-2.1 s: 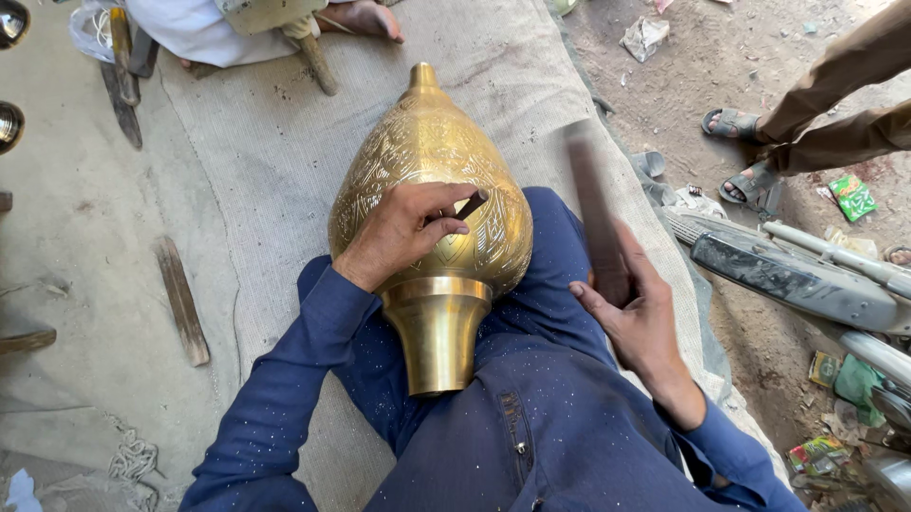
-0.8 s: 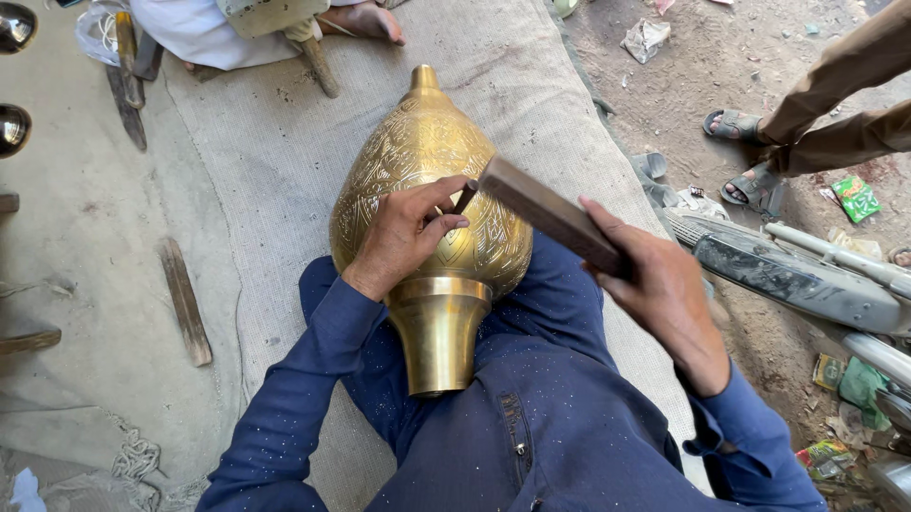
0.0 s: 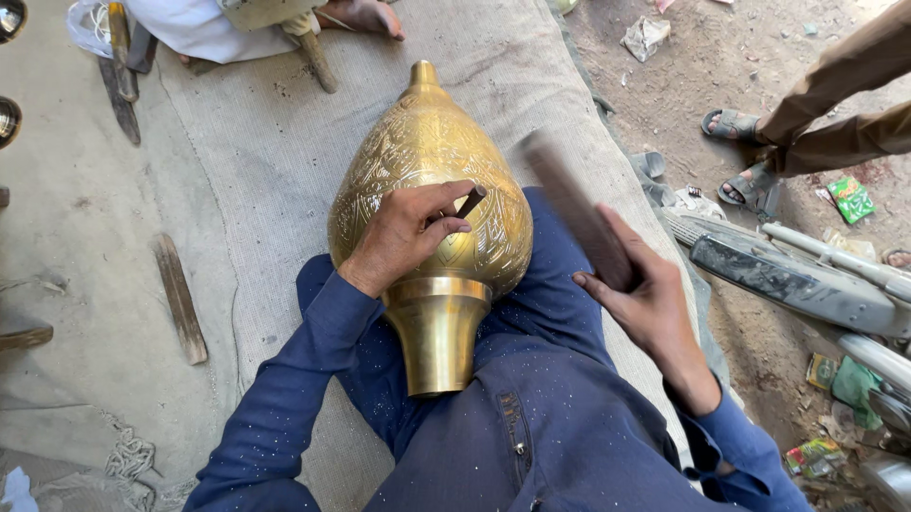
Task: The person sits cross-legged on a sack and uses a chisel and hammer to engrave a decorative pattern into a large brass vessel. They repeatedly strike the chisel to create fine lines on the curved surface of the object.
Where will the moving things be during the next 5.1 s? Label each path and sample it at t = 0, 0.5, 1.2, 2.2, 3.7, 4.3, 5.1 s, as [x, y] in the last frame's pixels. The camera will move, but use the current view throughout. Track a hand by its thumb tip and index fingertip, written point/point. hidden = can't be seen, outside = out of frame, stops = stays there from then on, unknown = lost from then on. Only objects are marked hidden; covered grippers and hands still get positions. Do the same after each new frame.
small metal chisel: [468, 205] [467, 212] [468, 218] [459, 205] [467, 223] [447, 205] [464, 207]
wooden bar mallet: [584, 218] [588, 226] [583, 234] [589, 195] [563, 241] [561, 248] [560, 216]
left hand: [466, 226]/[473, 181] [464, 234]/[474, 190] [464, 236]/[476, 200] [462, 223]/[461, 183] [467, 238]/[477, 202] [458, 224]/[451, 187] [467, 228]/[468, 186]
right hand: [579, 277]/[609, 205] [571, 288]/[610, 218] [572, 291]/[613, 223] [574, 268]/[599, 194] [570, 296]/[596, 229] [563, 303]/[583, 237] [570, 281]/[592, 203]

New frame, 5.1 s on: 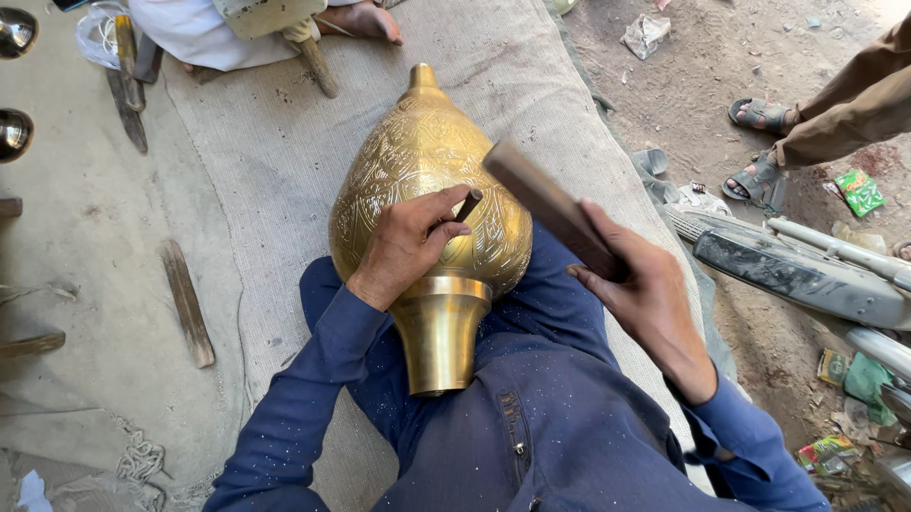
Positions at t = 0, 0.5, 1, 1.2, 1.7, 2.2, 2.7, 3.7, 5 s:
small metal chisel: [465, 208] [467, 214] [467, 220] [465, 221] [463, 230] [442, 214] [453, 213] [456, 227] [450, 217]
wooden bar mallet: [561, 215] [579, 223] [596, 229] [572, 237] [604, 245] [545, 254] [548, 211] [551, 234] [550, 208]
left hand: [469, 228]/[469, 186] [471, 233]/[471, 193] [469, 236]/[473, 197] [467, 238]/[471, 198] [465, 243]/[475, 208] [452, 229]/[444, 195] [461, 228]/[457, 190] [463, 241]/[463, 207] [458, 229]/[456, 195]
right hand: [572, 279]/[593, 201] [572, 287]/[606, 207] [567, 290]/[616, 216] [565, 291]/[599, 221] [564, 296]/[622, 226] [535, 307]/[554, 291] [565, 267]/[582, 228] [549, 284]/[575, 261] [570, 273]/[575, 196]

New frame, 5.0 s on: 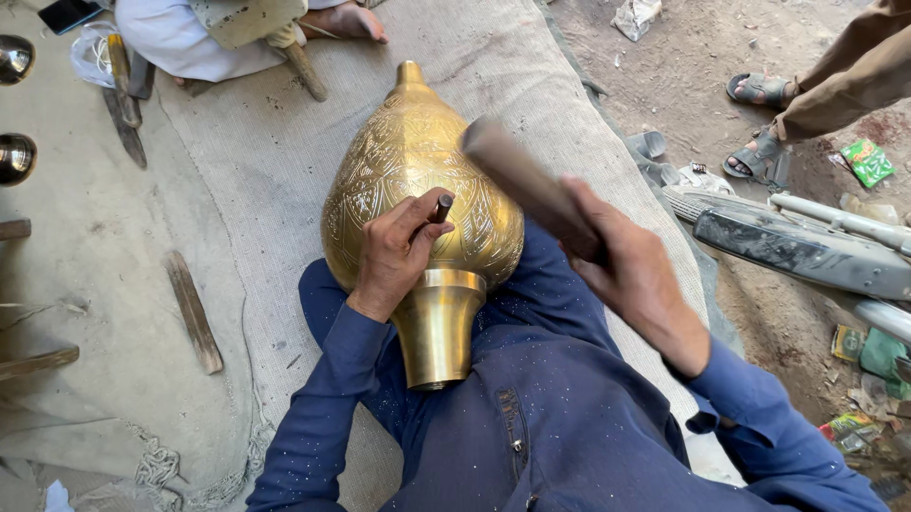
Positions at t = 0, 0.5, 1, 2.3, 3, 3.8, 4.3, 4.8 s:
small metal chisel: [441, 212] [442, 211] [442, 221] [442, 234] [424, 180] [426, 183] [427, 191] [427, 184]
wooden bar mallet: [541, 196] [527, 207] [556, 234] [569, 220] [549, 201] [564, 155] [558, 161] [561, 152]
left hand: [450, 223]/[446, 189] [454, 227]/[443, 189] [454, 232]/[446, 197] [444, 241]/[443, 215] [442, 190]/[419, 151] [444, 194]/[420, 160] [445, 196]/[421, 172] [443, 190]/[417, 152]
right hand: [566, 261]/[565, 182] [559, 260]/[554, 182] [557, 266]/[558, 199] [552, 275]/[586, 207] [560, 238]/[550, 177] [537, 154]/[492, 103] [524, 179]/[481, 124] [542, 182]/[513, 107]

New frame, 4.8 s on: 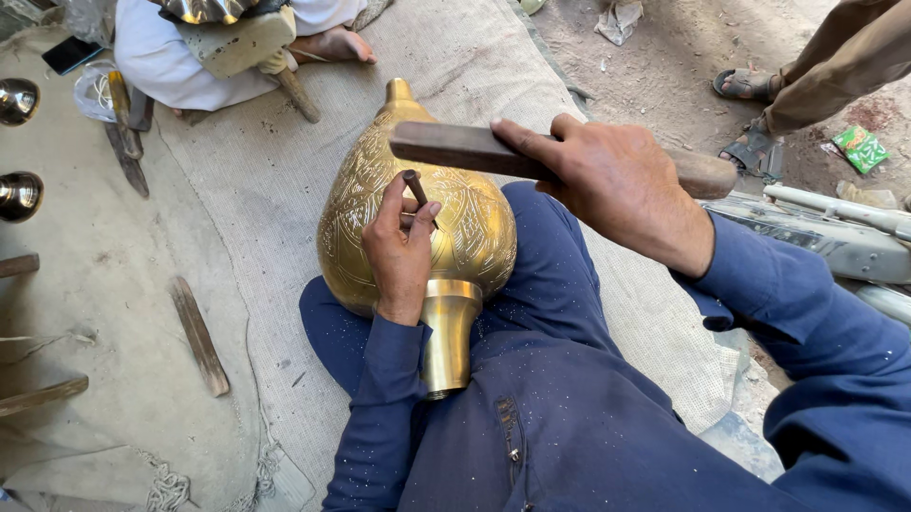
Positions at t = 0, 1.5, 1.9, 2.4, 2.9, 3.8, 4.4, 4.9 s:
wooden bar mallet: [548, 158] [541, 160] [531, 178] [524, 160] [481, 127] [501, 177] [493, 152] [508, 176]
left hand: [436, 201]/[409, 166] [441, 209]/[410, 178] [443, 211]/[413, 186] [440, 210]/[414, 178] [442, 209]/[415, 175] [449, 220]/[423, 186] [442, 209]/[414, 174] [445, 212]/[418, 178]
right hand: [532, 188]/[497, 118] [506, 186]/[465, 131] [511, 208]/[466, 137] [522, 202]/[482, 126] [509, 185]/[467, 107] [503, 218]/[462, 138] [514, 190]/[473, 127] [504, 211]/[456, 146]

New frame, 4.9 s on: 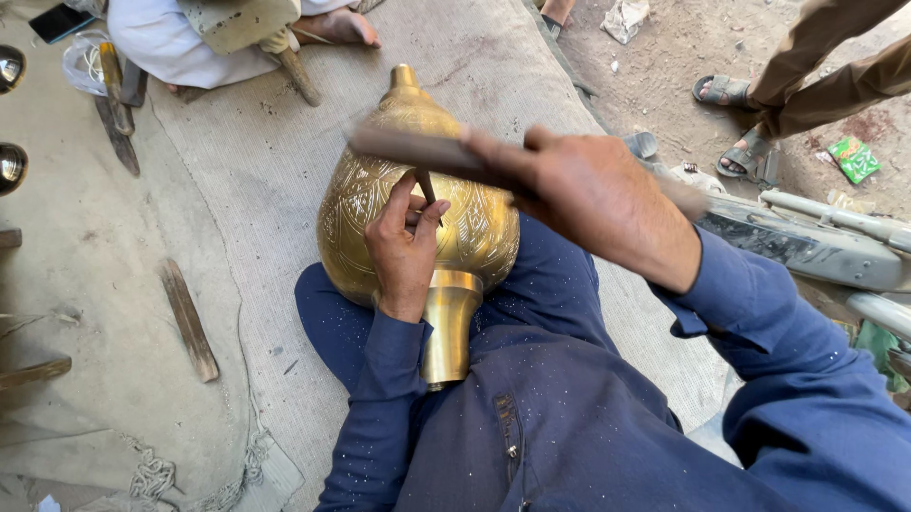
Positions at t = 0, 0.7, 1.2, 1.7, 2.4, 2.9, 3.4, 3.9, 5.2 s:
wooden bar mallet: [515, 168] [487, 157] [486, 131] [483, 140] [513, 169] [505, 183] [536, 185] [511, 154] [538, 145]
right hand: [509, 204]/[464, 134] [512, 223]/[480, 142] [509, 188]/[490, 87] [505, 191]/[475, 100] [512, 205]/[478, 122] [514, 217]/[479, 136] [537, 227]/[514, 138] [532, 207]/[526, 110] [551, 207]/[539, 122]

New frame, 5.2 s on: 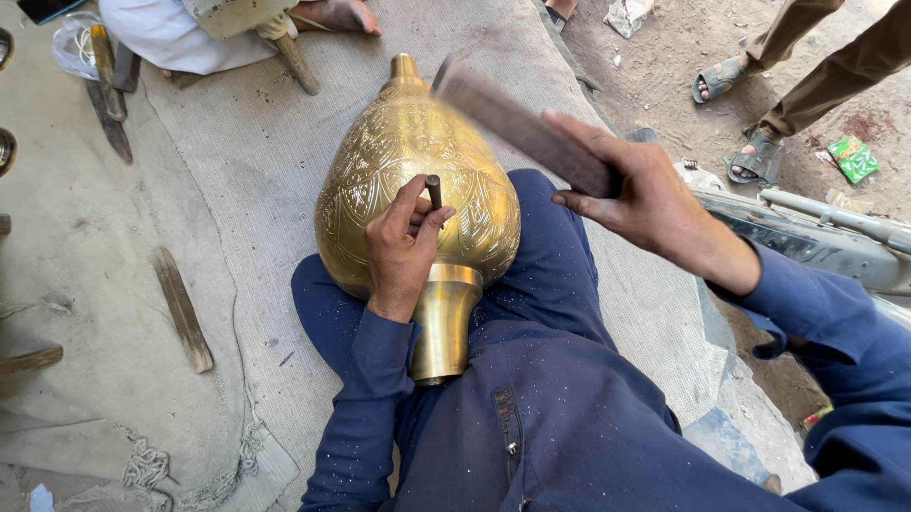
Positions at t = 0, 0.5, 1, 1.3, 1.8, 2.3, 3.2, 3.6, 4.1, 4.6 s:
wooden bar mallet: [541, 139] [537, 148] [539, 132] [525, 129] [534, 160] [556, 181] [569, 178] [531, 144] [548, 175] [564, 195]
left hand: [457, 202]/[434, 164] [457, 207]/[436, 171] [453, 201]/[435, 161] [453, 204]/[436, 164] [455, 205]/[434, 167] [457, 208]/[436, 173] [448, 208]/[433, 166] [450, 211]/[434, 174] [450, 214]/[434, 180] [452, 221]/[436, 185]
right hand: [552, 202]/[543, 116] [559, 217]/[546, 139] [551, 207]/[554, 110] [556, 203]/[535, 124] [555, 212]/[527, 141] [555, 212]/[533, 143] [560, 214]/[540, 134] [548, 216]/[528, 138] [552, 217]/[527, 148] [556, 219]/[535, 152]

